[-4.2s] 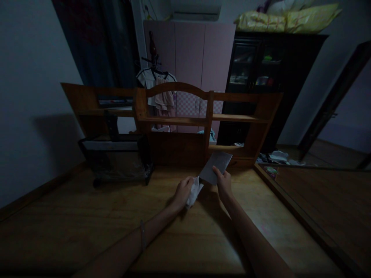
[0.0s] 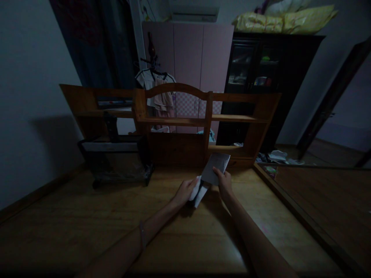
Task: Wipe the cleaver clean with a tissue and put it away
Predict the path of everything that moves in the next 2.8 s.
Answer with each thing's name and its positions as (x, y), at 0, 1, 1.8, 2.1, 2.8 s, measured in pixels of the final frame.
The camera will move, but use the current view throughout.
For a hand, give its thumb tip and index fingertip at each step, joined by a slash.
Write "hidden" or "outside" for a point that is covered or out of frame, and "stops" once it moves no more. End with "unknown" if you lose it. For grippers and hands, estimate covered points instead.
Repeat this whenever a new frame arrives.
steel cleaver with black handle: (214, 169) (219, 169) (217, 170) (212, 170) (224, 169)
left hand: (199, 178)/(200, 188) (203, 184)/(199, 175) (201, 181)/(205, 184) stops
right hand: (214, 168)/(213, 170) (217, 167)/(217, 171) (217, 168)/(217, 170) (211, 170)/(210, 173) (224, 169)/(223, 170)

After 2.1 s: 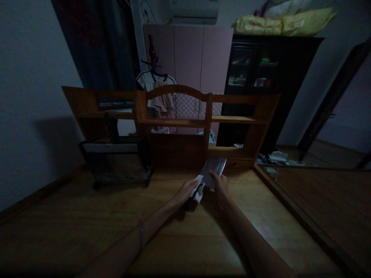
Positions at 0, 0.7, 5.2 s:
steel cleaver with black handle: (212, 171) (224, 170) (214, 195)
white tissue: (198, 189) (197, 190) (183, 183)
left hand: (201, 180)/(203, 184) (200, 180)/(203, 186) (209, 195)/(221, 187)
right hand: (211, 171)/(210, 174) (224, 170)/(223, 171) (210, 172)/(210, 170)

